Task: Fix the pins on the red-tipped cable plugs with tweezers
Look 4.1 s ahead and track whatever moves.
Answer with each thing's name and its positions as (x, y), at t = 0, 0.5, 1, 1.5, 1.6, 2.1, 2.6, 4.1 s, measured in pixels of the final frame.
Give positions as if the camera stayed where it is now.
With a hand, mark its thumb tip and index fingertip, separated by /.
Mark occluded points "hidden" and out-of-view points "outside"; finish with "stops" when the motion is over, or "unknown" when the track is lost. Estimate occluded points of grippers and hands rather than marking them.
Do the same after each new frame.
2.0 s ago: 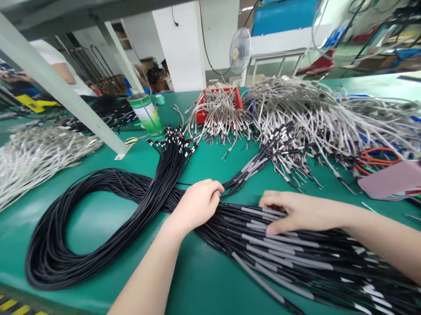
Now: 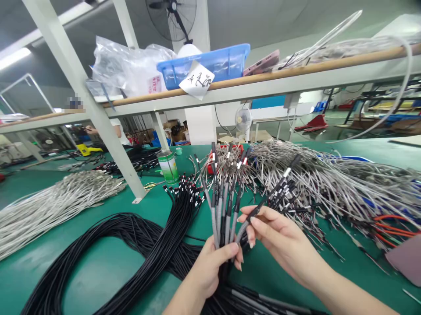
bunch of black cables with grey sleeves: (225, 223) (227, 225) (230, 228) (228, 228) (228, 228) (229, 231) (231, 231) (229, 234)
left hand: (240, 243)/(240, 253) (238, 243)/(242, 244) (241, 245)/(244, 243) (234, 238)/(235, 227) (236, 240)/(236, 225) (237, 241)/(234, 220) (238, 245)/(235, 223) (230, 236)/(231, 229)
right hand: (254, 219)/(244, 213) (252, 218)/(255, 224) (251, 220)/(244, 212) (250, 223)/(253, 228) (249, 222)/(256, 229) (251, 217)/(258, 225) (254, 207)/(246, 203) (258, 206)/(263, 214)

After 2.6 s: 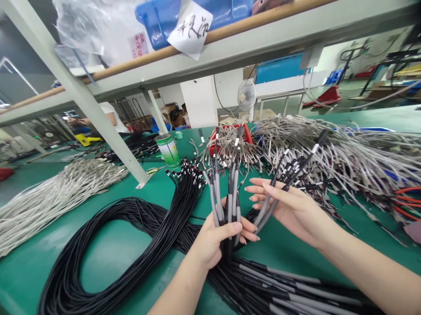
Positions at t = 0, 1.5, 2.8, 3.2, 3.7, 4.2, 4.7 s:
bunch of black cables with grey sleeves: (237, 210) (235, 214) (247, 214) (258, 209) (265, 211) (262, 215) (263, 219)
left hand: (245, 224)/(241, 202) (236, 215)/(237, 209) (254, 235)/(252, 219) (257, 234)/(256, 214) (258, 235)/(259, 215) (265, 237)/(269, 226) (248, 229)/(253, 221)
right hand: (263, 184)/(253, 181) (267, 183)/(273, 192) (259, 195)/(250, 186) (261, 195)/(258, 189) (271, 186)/(268, 186) (266, 191)/(263, 178) (263, 189)/(262, 181)

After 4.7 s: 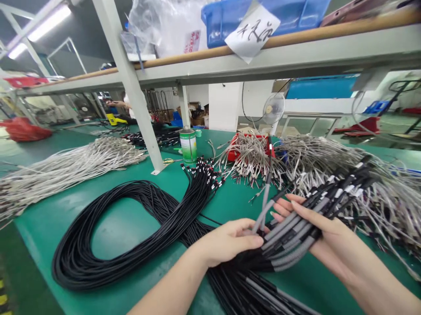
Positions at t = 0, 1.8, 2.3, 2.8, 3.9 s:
bunch of black cables with grey sleeves: (286, 236) (279, 230) (282, 228) (282, 228) hidden
bunch of black cables with grey sleeves: hidden hidden outside (299, 240) (282, 241)
left hand: (271, 242)/(273, 235) (262, 234)/(266, 237) outside/(337, 303) (310, 267)/(303, 271) (287, 244)/(285, 236)

